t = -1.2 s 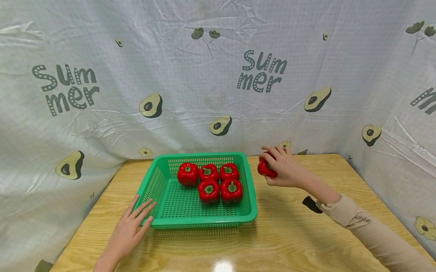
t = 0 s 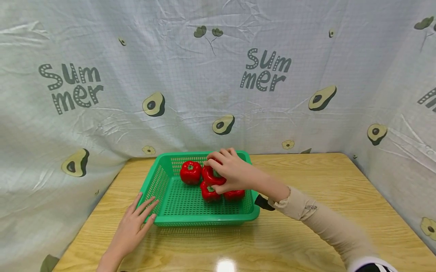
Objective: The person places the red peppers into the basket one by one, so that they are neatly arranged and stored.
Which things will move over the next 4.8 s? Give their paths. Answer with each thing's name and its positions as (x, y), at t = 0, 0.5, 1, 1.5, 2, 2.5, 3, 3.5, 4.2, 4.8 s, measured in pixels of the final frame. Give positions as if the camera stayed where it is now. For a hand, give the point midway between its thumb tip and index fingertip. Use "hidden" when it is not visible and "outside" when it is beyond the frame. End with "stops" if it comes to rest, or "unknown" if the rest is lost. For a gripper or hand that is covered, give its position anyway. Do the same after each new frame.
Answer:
red bell pepper: (215, 172) (194, 177) (186, 183) (185, 186) (186, 189) stops
right hand: (206, 176) (187, 180) (178, 184) (175, 187) (176, 191) (178, 196) (180, 196) (182, 195) (188, 188) (209, 188)

